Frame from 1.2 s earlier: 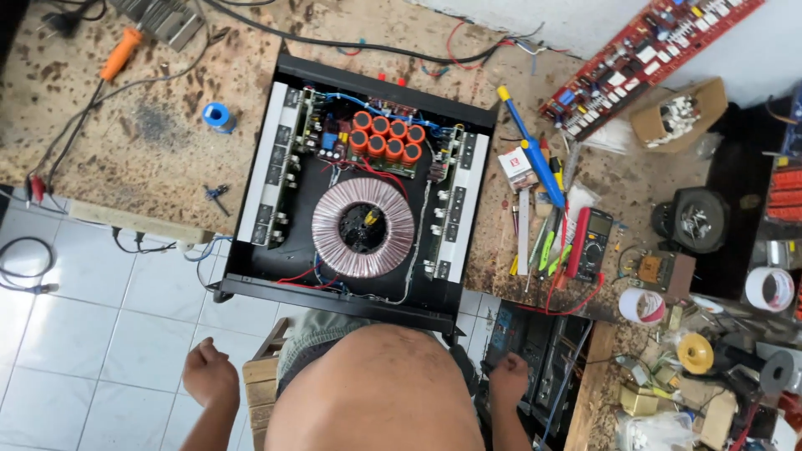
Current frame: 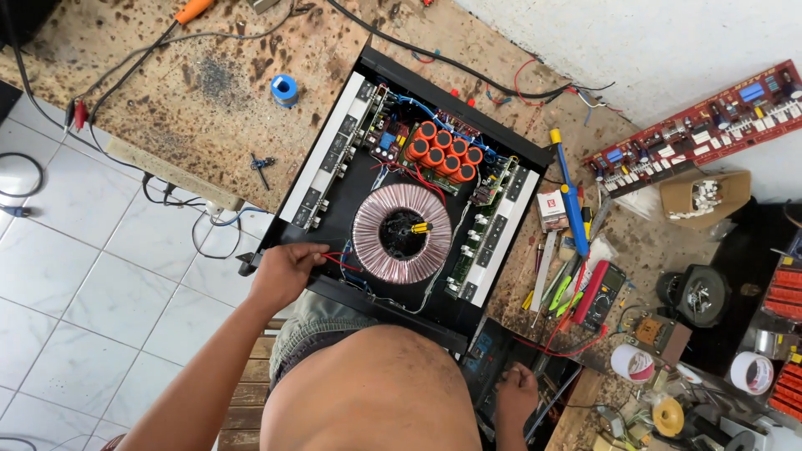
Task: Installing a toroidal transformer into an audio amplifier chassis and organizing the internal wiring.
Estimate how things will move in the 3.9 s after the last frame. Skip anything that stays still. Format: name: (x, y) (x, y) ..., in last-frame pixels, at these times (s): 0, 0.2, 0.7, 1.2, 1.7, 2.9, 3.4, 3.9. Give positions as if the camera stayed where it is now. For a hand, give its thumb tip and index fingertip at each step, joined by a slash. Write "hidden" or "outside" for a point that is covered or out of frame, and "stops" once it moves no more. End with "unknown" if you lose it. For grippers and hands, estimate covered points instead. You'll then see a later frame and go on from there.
blue solder spool: (284, 89) (284, 89) (284, 89) (284, 89) (284, 89) (284, 89) (282, 82) (470, 128)
small black T-shaped chuck key: (261, 169) (261, 169) (261, 169) (261, 169) (261, 169) (247, 131) hidden hidden
left hand: (311, 259)/(327, 252) (308, 260)/(320, 256) (256, 257)/(266, 244) (190, 371)/(193, 378) (261, 356)/(268, 354) (251, 129)/(250, 128) (295, 83)/(270, 70) (479, 172)/(483, 135)
right hand: (517, 369)/(512, 366) (521, 368)/(517, 365) (507, 327)/(505, 321) (469, 302)/(492, 290) (472, 304)/(492, 288) (481, 302)/(497, 298) (476, 298)/(476, 300) (487, 301)/(484, 293)

